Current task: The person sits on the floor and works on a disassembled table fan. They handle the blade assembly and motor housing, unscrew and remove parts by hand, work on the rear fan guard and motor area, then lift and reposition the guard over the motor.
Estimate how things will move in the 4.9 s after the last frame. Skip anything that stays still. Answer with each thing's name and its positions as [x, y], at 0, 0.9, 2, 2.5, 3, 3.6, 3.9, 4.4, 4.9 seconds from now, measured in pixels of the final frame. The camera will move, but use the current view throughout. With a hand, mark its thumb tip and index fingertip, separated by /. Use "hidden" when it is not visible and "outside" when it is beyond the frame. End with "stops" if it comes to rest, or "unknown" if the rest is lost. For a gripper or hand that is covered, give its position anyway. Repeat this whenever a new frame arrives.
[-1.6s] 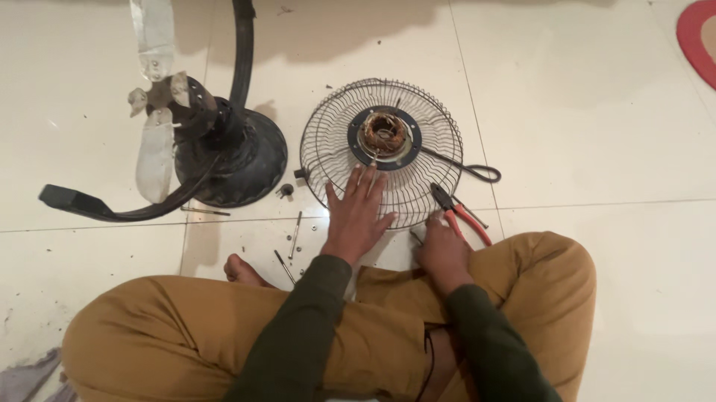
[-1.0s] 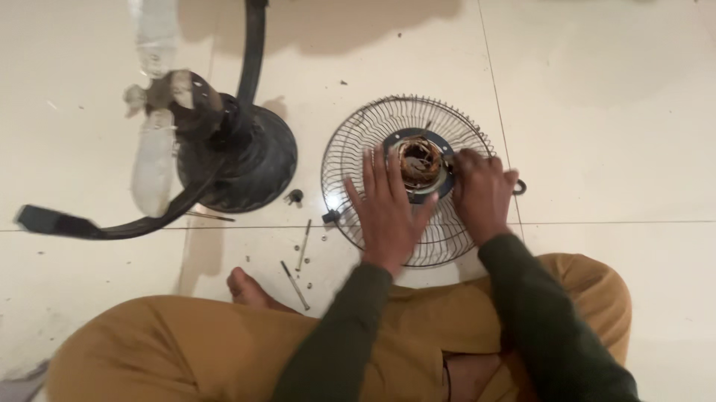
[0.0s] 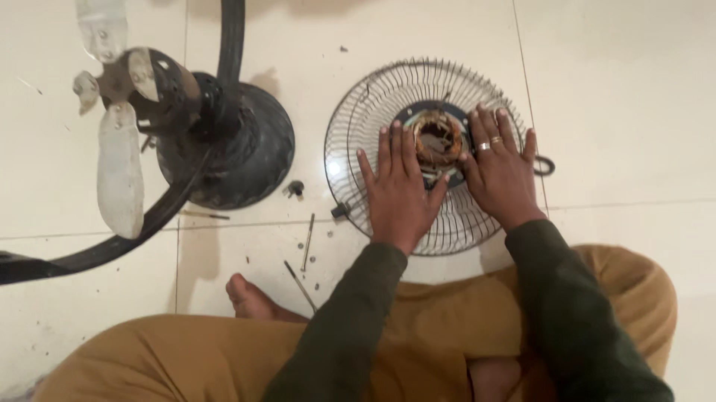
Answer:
round wire fan guard with motor coil: [432, 150] [434, 147] [427, 141] [424, 140] [427, 133] [426, 154] stops
left hand: [447, 175]/[404, 129] [441, 177]/[404, 128] [426, 180]/[394, 126] [388, 224]/[369, 147] [396, 220]/[373, 148] [400, 245]/[382, 183] [398, 226]/[382, 164] [386, 237]/[361, 149] [389, 233]/[359, 151]
right hand: [467, 160]/[475, 122] [467, 157]/[472, 124] [444, 185]/[470, 150] [442, 189]/[448, 156] [487, 162]/[491, 148] [466, 187]/[465, 177] [444, 229]/[458, 179] [430, 215]/[415, 187] [400, 230]/[395, 191]

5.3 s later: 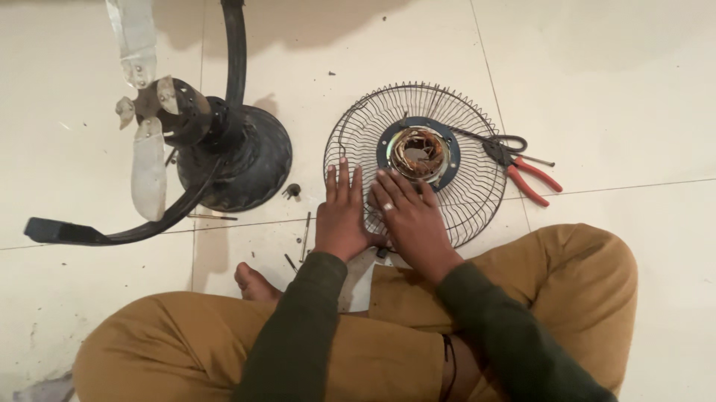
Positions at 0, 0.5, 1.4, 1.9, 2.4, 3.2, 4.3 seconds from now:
small black knob bolt: [293, 191] [291, 189] [410, 217] [493, 117] [461, 74] [453, 83] [455, 92]
left hand: [386, 240]/[357, 168] [308, 186]/[290, 163] [400, 208]/[402, 206] [408, 198]/[404, 177] [403, 210]/[399, 186] [402, 211]/[401, 186] [389, 221]/[401, 194]
right hand: [384, 218]/[378, 184] [414, 217]/[403, 200] [403, 229]/[407, 202] [497, 125]/[502, 107] [464, 86]/[459, 68] [456, 90]/[454, 76] [462, 73]/[464, 65]

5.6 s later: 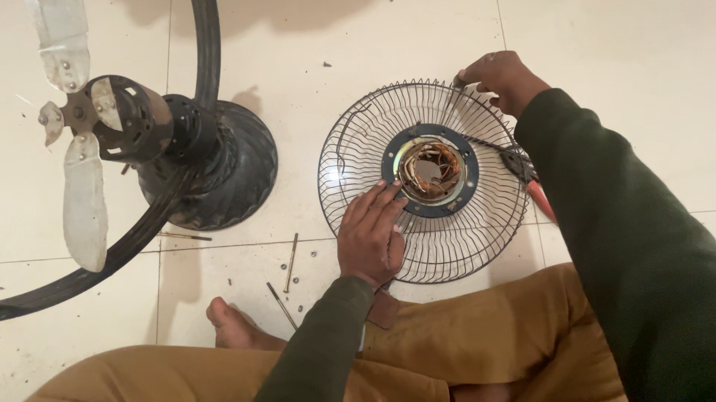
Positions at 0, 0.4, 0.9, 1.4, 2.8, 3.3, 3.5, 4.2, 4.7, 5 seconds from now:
round wire fan guard with motor coil: [427, 175] [428, 176] [428, 176] [429, 173] [414, 138] [413, 146] [412, 151] [413, 164] stops
brown sandpaper piece: [384, 309] [384, 309] [384, 309] [384, 309] [371, 279] [440, 248] [503, 167] [501, 154] [463, 176] [463, 168]
left hand: [392, 230]/[402, 202] [392, 230]/[403, 202] [393, 230]/[403, 202] [394, 226]/[405, 199] [362, 189]/[354, 165] [375, 194]/[365, 165] [391, 202]/[377, 169] [422, 222]/[404, 175] [424, 226]/[409, 177] [424, 223]/[410, 174]
right hand: [470, 89]/[459, 78] [485, 103]/[456, 79] [458, 80]/[461, 81] [498, 87]/[502, 85] [372, 258]/[378, 227] [453, 196]/[440, 196] [514, 150]/[501, 142] [478, 156]/[501, 127] [462, 169]/[463, 156] [454, 171]/[459, 150]

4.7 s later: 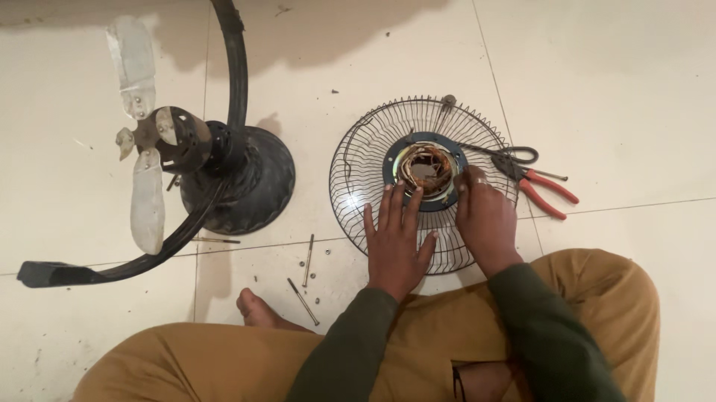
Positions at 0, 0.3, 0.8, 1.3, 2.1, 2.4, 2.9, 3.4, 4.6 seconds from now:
brown sandpaper piece: [461, 180] [461, 173] [463, 171] [469, 181] [423, 199] [406, 209] [459, 153] [445, 155] [441, 157]
left hand: [435, 234]/[417, 188] [435, 232]/[417, 186] [435, 232]/[416, 188] [434, 234]/[415, 187] [399, 214]/[379, 182] stops
right hand: [467, 180]/[467, 167] [460, 182]/[464, 162] [466, 183]/[466, 163] [470, 187]/[471, 172] [426, 216]/[420, 192] [414, 217]/[405, 201] [467, 170]/[455, 152] [450, 175]/[437, 158] [453, 173]/[437, 162]

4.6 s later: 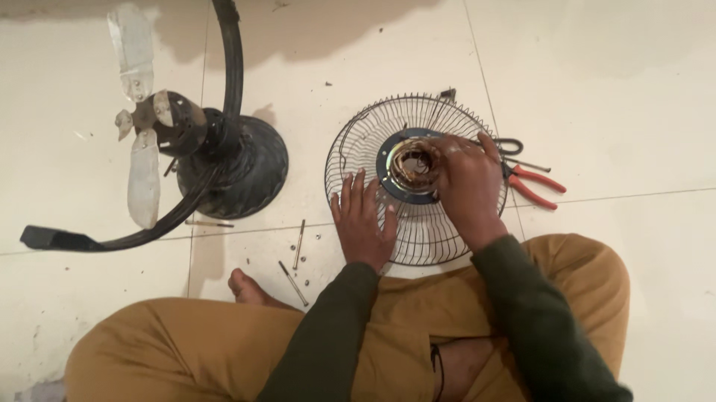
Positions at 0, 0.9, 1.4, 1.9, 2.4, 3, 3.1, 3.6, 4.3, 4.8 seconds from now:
brown sandpaper piece: [428, 146] [448, 142] [429, 156] [412, 168] [419, 139] [424, 143] [411, 164] [417, 155] [420, 158] [413, 156]
right hand: [442, 165]/[427, 154] [449, 166]/[434, 148] [402, 201]/[394, 182] [429, 178]/[410, 160] [422, 164]/[406, 148] [429, 169]/[420, 146] [430, 174]/[415, 158] [423, 164]/[410, 151] [426, 172]/[417, 161] [416, 159]/[410, 148]

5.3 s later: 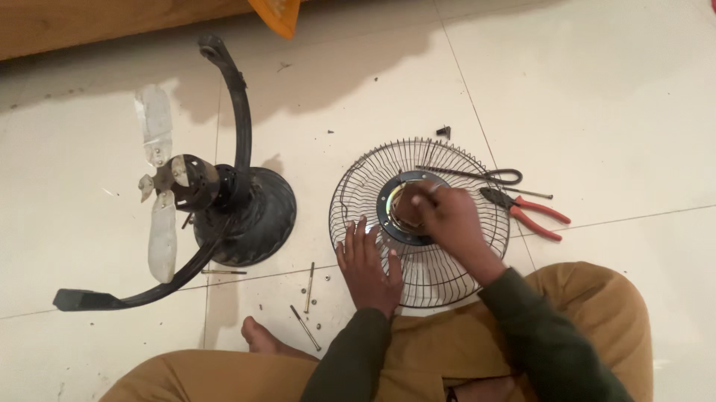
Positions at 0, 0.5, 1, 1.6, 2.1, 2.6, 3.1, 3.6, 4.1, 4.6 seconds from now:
brown sandpaper piece: [408, 203] [402, 203] [403, 203] [406, 202] [408, 197] [403, 181] [416, 219] [432, 207] [450, 206] [478, 173]
right hand: [416, 204]/[414, 195] [412, 208]/[402, 198] [421, 207]/[409, 190] [412, 201]/[402, 190] [420, 202]/[412, 194] [418, 200]/[402, 190] [424, 222]/[410, 222] [446, 207]/[442, 201] [465, 211]/[465, 210] [488, 185]/[487, 187]

